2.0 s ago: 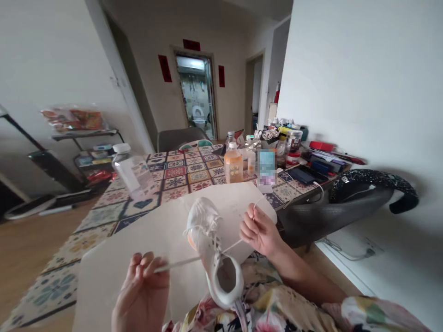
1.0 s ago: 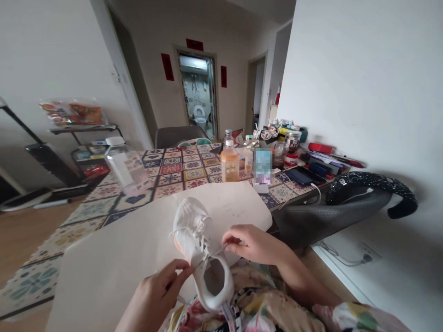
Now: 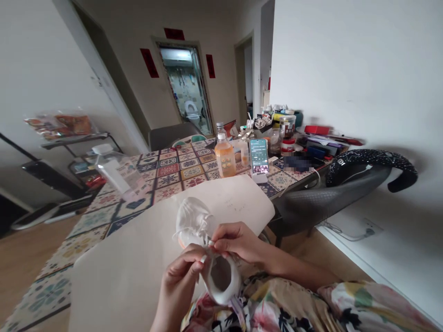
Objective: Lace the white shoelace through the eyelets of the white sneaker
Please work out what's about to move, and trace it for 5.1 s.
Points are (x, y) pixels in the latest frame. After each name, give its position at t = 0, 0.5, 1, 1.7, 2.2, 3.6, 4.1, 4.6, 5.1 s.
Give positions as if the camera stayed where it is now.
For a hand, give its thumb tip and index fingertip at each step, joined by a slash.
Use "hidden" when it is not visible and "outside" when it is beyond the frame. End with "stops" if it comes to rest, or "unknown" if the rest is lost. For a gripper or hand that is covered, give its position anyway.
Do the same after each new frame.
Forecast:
white shoelace: (208, 248) (207, 251) (206, 247) (207, 251) (205, 244) (213, 263) (209, 261) (208, 252) (207, 250)
left hand: (202, 261)/(204, 268) (210, 254)/(205, 251) (206, 254)/(204, 257) (205, 252)/(206, 263) (194, 237)/(195, 247) (209, 261)/(210, 272) (184, 275)/(187, 293) outside unknown
right hand: (213, 248)/(213, 250) (208, 258)/(206, 256) (208, 255)/(205, 244) (209, 260)/(208, 253) (211, 280)/(221, 274) (216, 263)/(214, 261) (220, 264)/(222, 262) (248, 230)/(250, 235) (249, 219)/(245, 226)

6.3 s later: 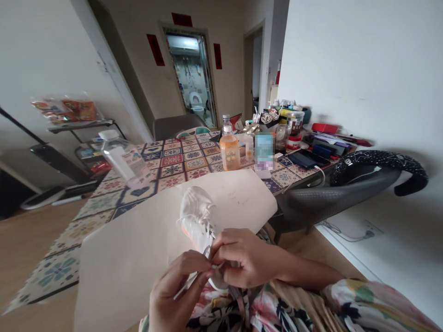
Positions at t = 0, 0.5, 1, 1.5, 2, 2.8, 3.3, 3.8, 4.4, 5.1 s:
white shoelace: (209, 252) (211, 258) (212, 240) (212, 240) (212, 241) (211, 238) (211, 242) (211, 236) (212, 242) (210, 239)
left hand: (208, 267)/(210, 275) (204, 264)/(200, 272) (146, 248)/(143, 248) (197, 255)/(195, 262) (191, 263)/(187, 273) (210, 250)/(212, 254) (213, 245)/(209, 240) (212, 245)/(209, 250) (209, 242)/(209, 247) (198, 231)/(198, 238)
right hand: (219, 269)/(214, 271) (222, 271)/(218, 273) (256, 192)/(256, 206) (226, 238)/(239, 244) (232, 246)/(236, 245) (218, 242)/(214, 243) (211, 255)/(211, 248) (216, 243)/(210, 234) (212, 255)/(213, 247) (219, 271)/(226, 265)

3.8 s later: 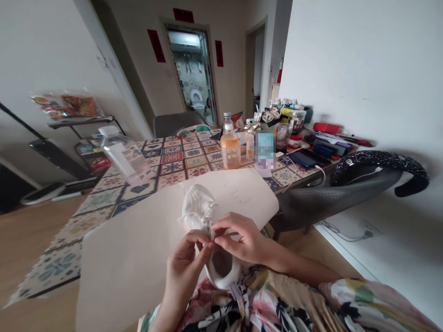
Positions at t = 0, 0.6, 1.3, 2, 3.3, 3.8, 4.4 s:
white shoelace: (211, 234) (212, 240) (210, 236) (213, 243) (212, 242) (211, 259) (215, 249)
left hand: (212, 243)/(209, 247) (209, 240)/(209, 245) (198, 229)/(198, 235) (208, 243)/(196, 237) unknown
right hand: (216, 241)/(210, 232) (212, 252)/(213, 245) (219, 269)/(226, 262) (230, 271)/(239, 267) (266, 231)/(264, 232) (222, 264)/(221, 263) (220, 256)/(220, 256)

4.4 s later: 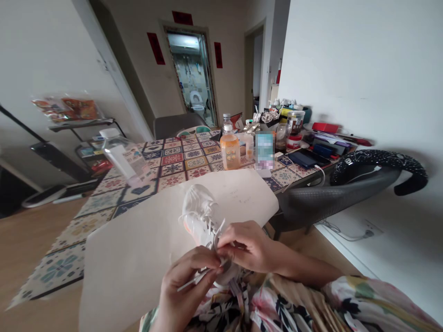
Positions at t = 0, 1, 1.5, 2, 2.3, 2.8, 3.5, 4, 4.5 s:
white shoelace: (215, 248) (215, 259) (213, 238) (213, 240) (212, 240) (213, 238) (213, 238) (213, 236) (216, 238)
left hand: (218, 266)/(218, 274) (203, 258)/(201, 268) (160, 240)/(160, 250) (199, 251)/(202, 260) (192, 258)/(188, 266) (198, 243)/(199, 250) (214, 240)/(212, 242) (212, 241)/(212, 242) (213, 241)/(212, 246)
right hand: (220, 256)/(220, 256) (233, 268)/(226, 270) (251, 214)/(253, 219) (228, 238)/(228, 238) (235, 245)/(239, 242) (225, 233)/(226, 235) (215, 244)/(215, 243) (219, 240)/(215, 240) (214, 245)/(217, 242)

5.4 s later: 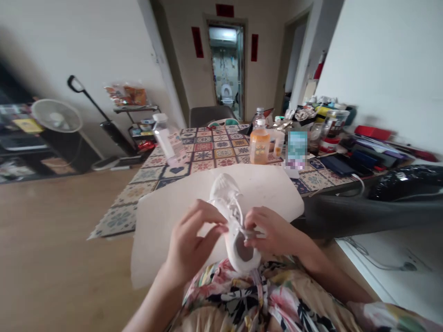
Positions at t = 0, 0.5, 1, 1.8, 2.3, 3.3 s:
white shoelace: (238, 224) (240, 218) (239, 212) (246, 232) (245, 228) (235, 226)
right hand: (244, 243)/(249, 235) (250, 241)/(258, 243) (250, 244)/(254, 247) (255, 234)/(247, 232) (247, 227)/(245, 230) (241, 234)/(245, 232)

